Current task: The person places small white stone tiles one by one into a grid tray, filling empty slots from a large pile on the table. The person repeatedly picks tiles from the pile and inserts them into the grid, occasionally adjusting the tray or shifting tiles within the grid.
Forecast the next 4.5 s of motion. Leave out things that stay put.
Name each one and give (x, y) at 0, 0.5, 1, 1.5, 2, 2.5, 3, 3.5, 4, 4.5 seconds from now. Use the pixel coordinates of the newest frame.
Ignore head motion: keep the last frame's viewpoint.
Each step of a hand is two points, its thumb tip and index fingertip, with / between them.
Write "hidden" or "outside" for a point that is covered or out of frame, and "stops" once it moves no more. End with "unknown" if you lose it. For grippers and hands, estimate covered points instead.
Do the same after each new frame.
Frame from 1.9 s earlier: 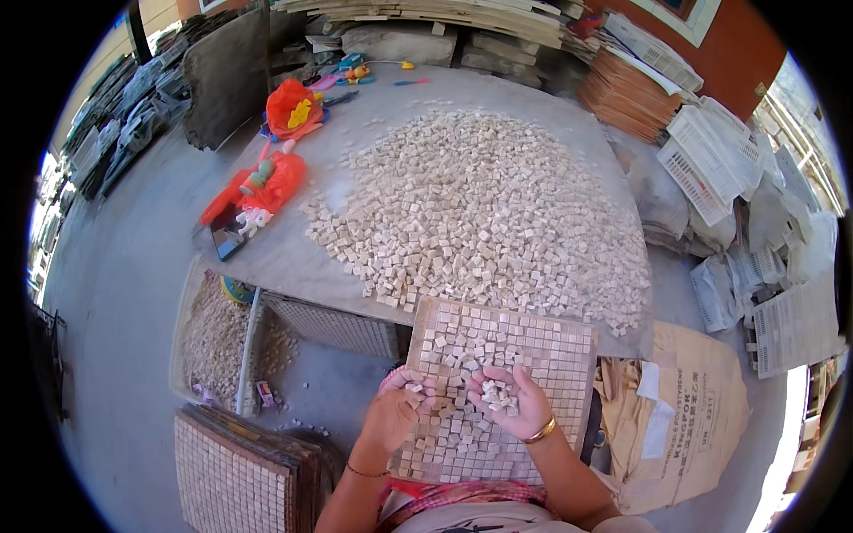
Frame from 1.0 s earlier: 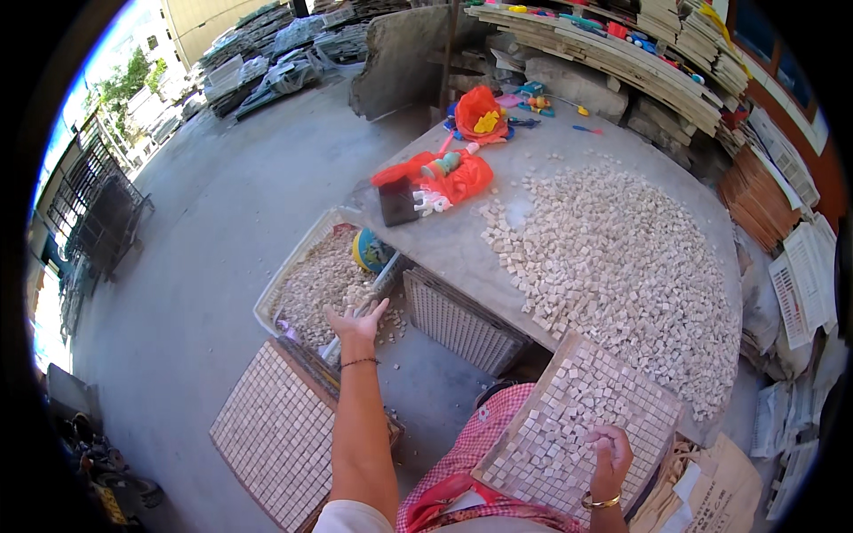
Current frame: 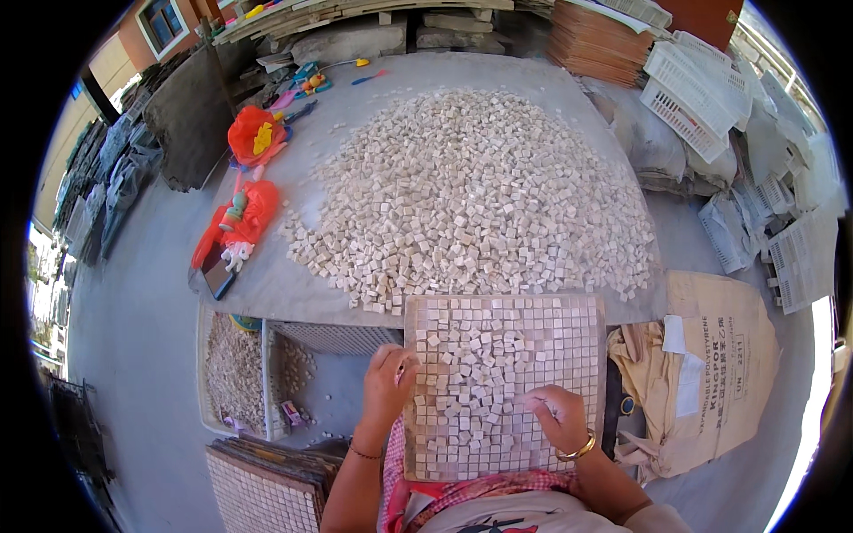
small white stone tile: hidden hidden hidden hidden (497, 407) (477, 430) (474, 436) (391, 428) (402, 430) hidden
left hand: (413, 368)/(412, 359) (414, 394)/(416, 389) (415, 394)/(415, 389) (422, 402)/(423, 395) (437, 420)/(438, 415) (470, 430)/(474, 425) (464, 436)/(464, 432) (390, 426)/(391, 424) (401, 428)/(403, 426) (449, 435)/(452, 428)
right hand: (529, 403)/(528, 400) (523, 402)/(522, 397) (493, 411)/(494, 405) (481, 407)/(482, 398) (501, 403)/(495, 399) (487, 433)/(485, 421) (482, 433)/(475, 423) (458, 430)/(455, 425) (459, 428)/(461, 423) (485, 424)/(488, 420)

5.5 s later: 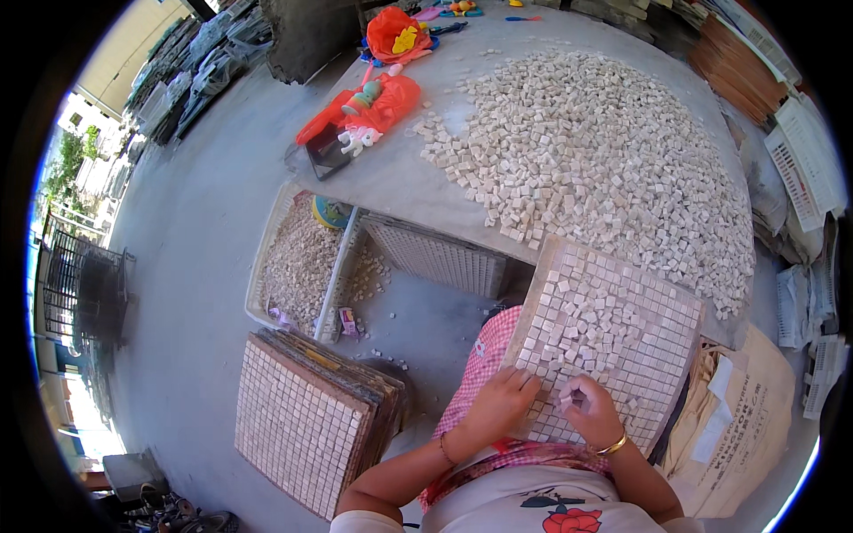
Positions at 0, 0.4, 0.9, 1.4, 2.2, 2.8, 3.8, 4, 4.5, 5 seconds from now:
left hand: (530, 398)/(531, 390) (529, 396)/(530, 389) (523, 407)/(531, 398) (517, 409)/(526, 399) (518, 393)/(521, 386) (513, 392)/(516, 387) (525, 385)/(526, 379) (525, 381)/(525, 376) (535, 400)/(542, 393) (540, 418)/(549, 409)
right hand: (560, 406)/(563, 397) (571, 408)/(569, 400) (549, 413)/(549, 405) (574, 385)/(570, 386) (573, 394)/(575, 380) (554, 390)/(557, 391) (573, 379)/(574, 377) (570, 390)/(573, 384) (575, 418)/(571, 408) (573, 427)/(569, 410)

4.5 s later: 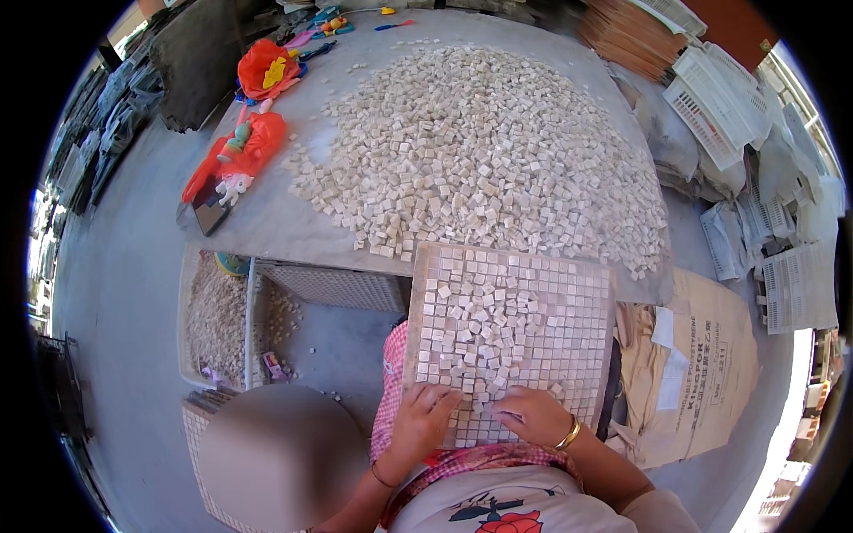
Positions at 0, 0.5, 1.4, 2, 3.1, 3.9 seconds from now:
small white stone tile: hidden hidden hidden hidden (514, 419) (544, 414)
left hand: (452, 408)/(457, 400) (465, 424)/(470, 414) (466, 422)/(471, 414) (461, 425)/(463, 419) (472, 435)/(479, 422) (491, 414)/(493, 407)
right hand: (499, 416)/(493, 407) (504, 424)/(494, 409) (511, 413)/(509, 404) (488, 426)/(484, 417) (516, 418)/(517, 413) (543, 414)/(537, 411)

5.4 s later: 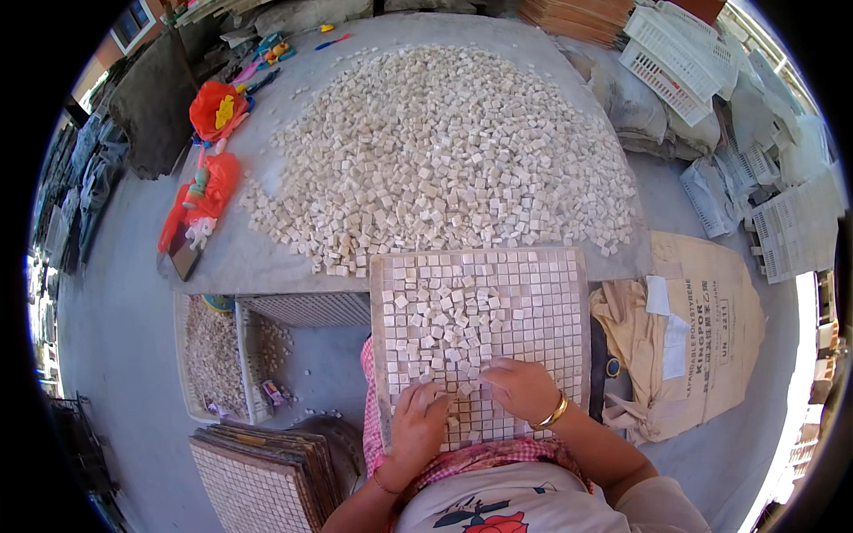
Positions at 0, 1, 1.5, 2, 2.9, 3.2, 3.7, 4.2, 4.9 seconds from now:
left hand: (440, 409)/(449, 396) (411, 396)/(415, 387) (417, 388)/(414, 379) (401, 378)/(393, 365) (426, 380)/(423, 369) (418, 381)/(415, 370) (423, 390)/(423, 384) (429, 392)/(430, 376) (424, 390)/(424, 385)
right hand: (489, 388)/(479, 375) (457, 396)/(459, 385) (460, 391)/(464, 385) (454, 386)/(451, 383) (458, 365)/(456, 355) (458, 370)/(457, 355) (448, 380)/(447, 360) (464, 396)/(471, 384) (488, 380)/(489, 367)

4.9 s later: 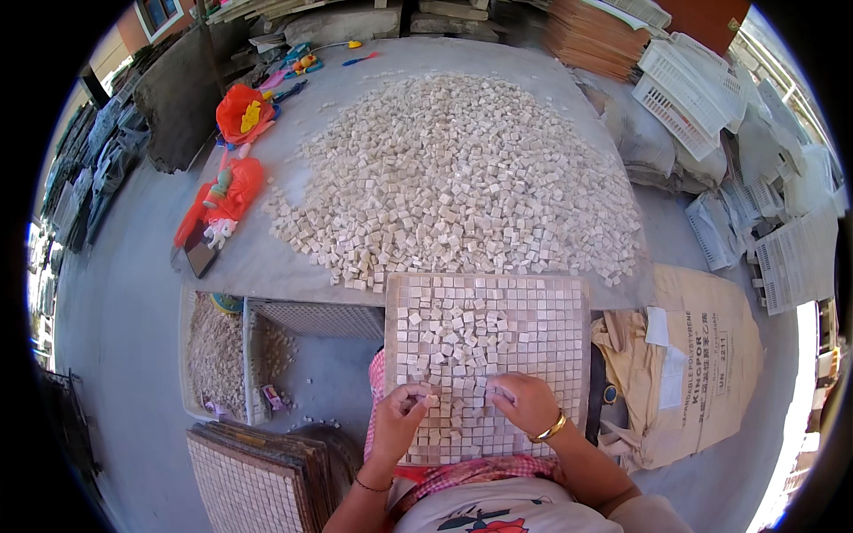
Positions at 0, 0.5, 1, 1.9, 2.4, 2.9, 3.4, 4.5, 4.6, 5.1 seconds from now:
small white stone tile: (431, 400) (456, 413) hidden hidden hidden hidden hidden hidden hidden hidden
small white stone tile: hidden hidden hidden hidden hidden hidden (487, 387) (427, 368) (425, 364) hidden
left hand: (429, 404)/(429, 399) (455, 415)/(459, 409) (454, 410)/(455, 394) (421, 400)/(424, 393) (423, 393)/(425, 387) (400, 369)/(399, 360) (412, 373)/(410, 364) (416, 365)/(426, 369) (414, 367)/(423, 369) (382, 379)/(389, 379)
right hand: (491, 398)/(492, 386) (503, 411)/(501, 404) (498, 404)/(491, 385) (489, 394)/(484, 384) (459, 391)/(464, 381) (461, 392)/(465, 382) (484, 384)/(480, 388) (427, 370)/(428, 362) (430, 364)/(431, 360) (425, 352)/(427, 346)

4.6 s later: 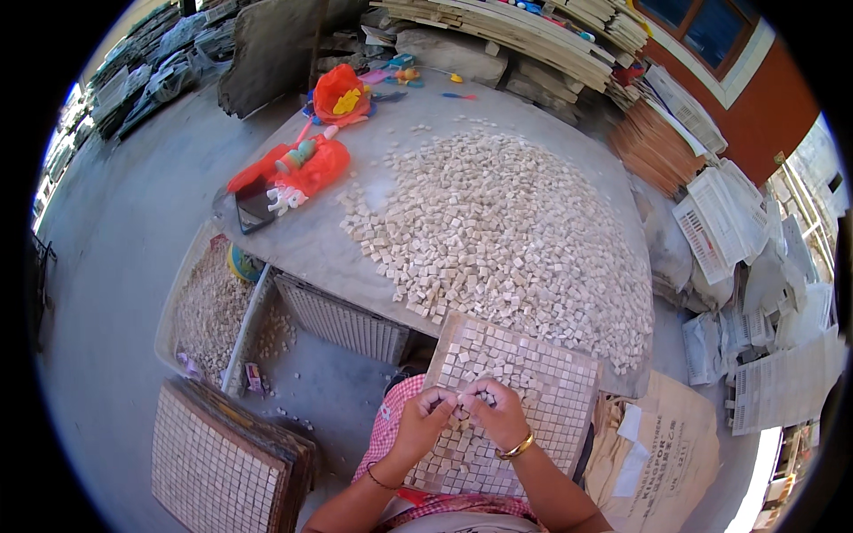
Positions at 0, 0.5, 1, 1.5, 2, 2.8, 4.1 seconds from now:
left hand: (451, 398)/(457, 403) (411, 401)/(417, 402) (430, 403)/(434, 402) (435, 389)/(437, 387) (419, 399)/(421, 401) (445, 365)/(447, 356) (464, 352)/(473, 345)
right hand: (467, 399)/(466, 397) (455, 387)/(457, 383) (456, 389)/(459, 384) (474, 370)/(476, 359) (469, 357)/(472, 355) (486, 340)/(488, 338) (532, 420)/(530, 418)

